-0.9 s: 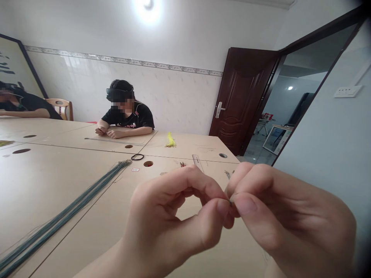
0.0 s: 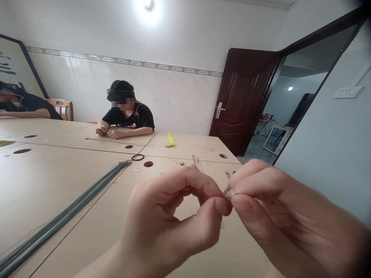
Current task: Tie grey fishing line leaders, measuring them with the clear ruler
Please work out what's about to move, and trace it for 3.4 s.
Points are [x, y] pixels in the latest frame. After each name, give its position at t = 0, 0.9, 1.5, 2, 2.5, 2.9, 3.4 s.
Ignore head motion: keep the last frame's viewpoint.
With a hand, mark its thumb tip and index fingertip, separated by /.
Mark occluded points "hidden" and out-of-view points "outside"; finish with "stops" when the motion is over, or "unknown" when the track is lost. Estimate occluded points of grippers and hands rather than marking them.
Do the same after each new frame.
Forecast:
thin grey fishing line leader: [228, 198] [233, 207] [232, 205] [231, 206] [230, 209] [230, 210] [223, 201]
left hand: [216, 199]/[224, 214] [221, 207]/[233, 222] [220, 205]/[227, 222] [213, 207]/[224, 221] [213, 210]/[224, 226] [211, 209]/[221, 224] [212, 197]/[219, 213]
right hand: [233, 195]/[230, 210] [244, 189]/[244, 227] [236, 193]/[242, 226] [241, 192]/[245, 228] [235, 195]/[242, 231] [234, 197]/[244, 233] [227, 193]/[227, 193]

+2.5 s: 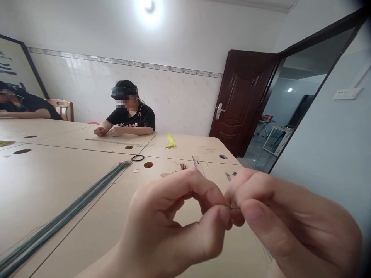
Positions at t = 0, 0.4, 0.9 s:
thin grey fishing line leader: [233, 208] [233, 209] [226, 201]
left hand: [215, 210]/[227, 225] [213, 209]/[224, 224] [215, 197]/[222, 212]
right hand: [239, 194]/[246, 231] [238, 197]/[248, 233] [229, 193]/[230, 193]

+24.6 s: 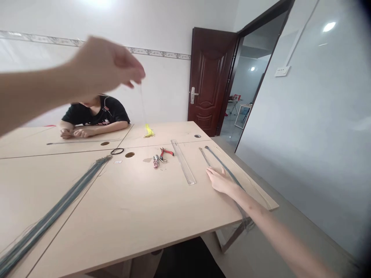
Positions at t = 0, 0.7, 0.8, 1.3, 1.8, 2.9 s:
thin grey fishing line leader: [143, 112] [163, 160] [161, 159] [160, 155] stops
left hand: [143, 82]/[139, 84] [165, 124]/[162, 129] [161, 124]/[158, 129] [159, 128]/[158, 131] [157, 129]/[160, 136] [159, 133]/[160, 139]
right hand: [205, 180]/[204, 174] [168, 134]/[159, 137] [163, 133]/[155, 136] [159, 137]/[159, 145] [162, 132]/[160, 147] [165, 143]/[165, 147]

